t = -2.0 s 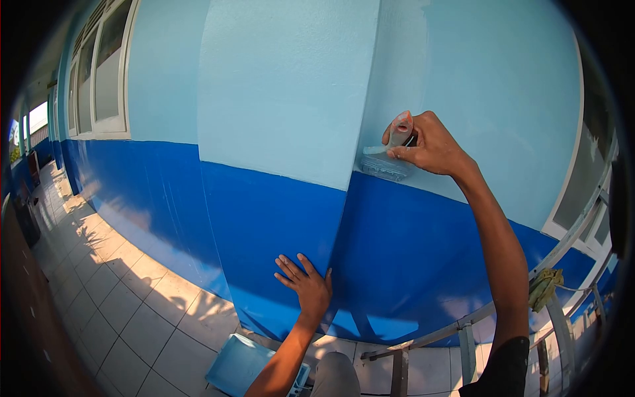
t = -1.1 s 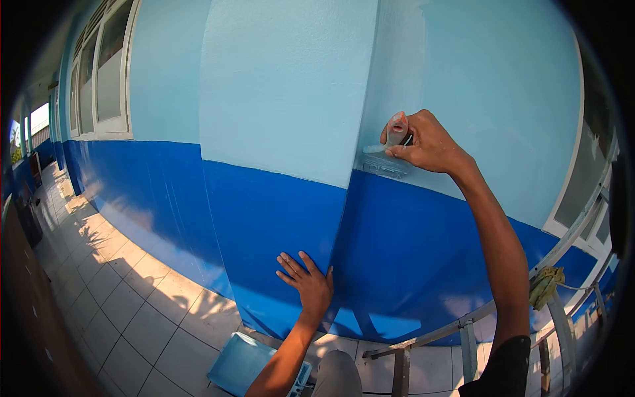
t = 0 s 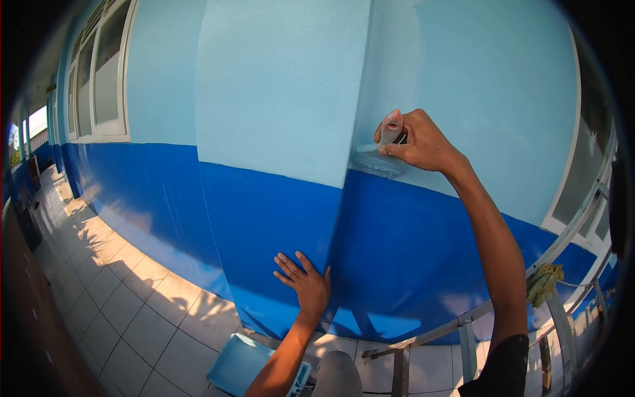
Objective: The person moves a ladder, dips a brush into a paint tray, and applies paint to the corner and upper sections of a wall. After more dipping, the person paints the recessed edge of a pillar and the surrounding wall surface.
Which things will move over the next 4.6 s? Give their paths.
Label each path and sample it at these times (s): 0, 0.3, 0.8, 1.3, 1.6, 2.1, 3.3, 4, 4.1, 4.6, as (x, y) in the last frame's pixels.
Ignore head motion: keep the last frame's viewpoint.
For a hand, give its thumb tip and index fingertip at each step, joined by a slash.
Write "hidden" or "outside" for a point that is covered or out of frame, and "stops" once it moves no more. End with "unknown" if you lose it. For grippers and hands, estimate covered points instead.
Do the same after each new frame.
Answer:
wide paintbrush with light blue paint: (382, 151) (383, 151) (396, 148) (407, 156) (409, 153) (406, 148) outside (417, 41) outside (398, 88)
right hand: (385, 153)/(385, 144) (386, 152)/(387, 143) (401, 153)/(400, 145) (415, 156)/(416, 147) (416, 154)/(416, 145) (410, 153)/(409, 144) outside (424, 38)/(423, 32) outside (410, 106)/(398, 98)

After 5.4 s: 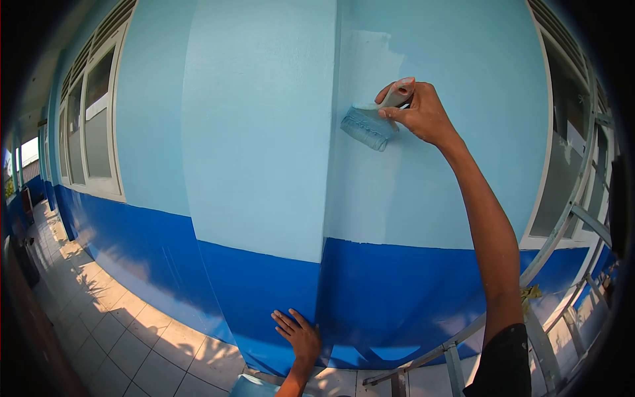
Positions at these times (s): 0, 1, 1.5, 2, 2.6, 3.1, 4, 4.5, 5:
wide paintbrush with light blue paint: (377, 117) outside outside outside outside outside outside outside outside
left hand: (317, 326)/(289, 310) outside/(359, 396) (414, 324)/(390, 304) (407, 297)/(390, 276) (415, 274)/(402, 259) (413, 254)/(404, 239) (384, 251)/(374, 235) (377, 233)/(362, 215) (368, 248)/(347, 243)
right hand: (384, 115)/(388, 110) outside outside outside outside outside outside outside outside

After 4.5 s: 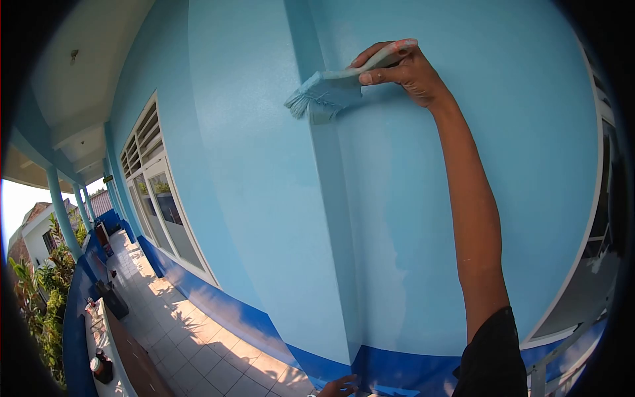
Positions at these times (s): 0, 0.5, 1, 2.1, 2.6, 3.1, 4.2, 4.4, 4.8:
wide paintbrush with light blue paint: (344, 80) (348, 98) (371, 145) (379, 140) (381, 317) (384, 287) (361, 184) (329, 69) (385, 269)
left hand: (358, 389)/(359, 376) (357, 388)/(356, 377) (357, 392)/(355, 381) (341, 385)/(328, 376) (336, 392)/(325, 385) (336, 396)/(330, 389) outside outside outside
right hand: (363, 86)/(361, 68) (358, 112)/(359, 102) (387, 152)/(389, 140) (392, 161)/(394, 150) (388, 326)/(391, 318) (390, 291)/(389, 284) (367, 185)/(365, 178) (339, 73)/(331, 66) (389, 291)/(380, 287)

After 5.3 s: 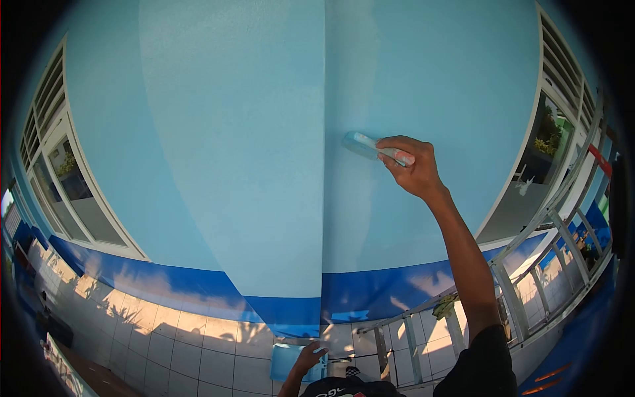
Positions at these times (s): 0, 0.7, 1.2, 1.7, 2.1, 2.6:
wide paintbrush with light blue paint: (374, 149) (341, 237) (353, 181) (357, 195) (349, 265) (349, 228)
left hand: (327, 349)/(321, 343) (324, 351)/(316, 345) (326, 353)/(319, 346) (318, 358)/(312, 352) (318, 360)/(312, 354) (317, 362)/(310, 357)
right hand: (382, 158)/(380, 149) (350, 245)/(346, 241) (356, 204)/(352, 201) (364, 205)/(361, 198) (353, 279)/(349, 274) (357, 235)/(352, 228)

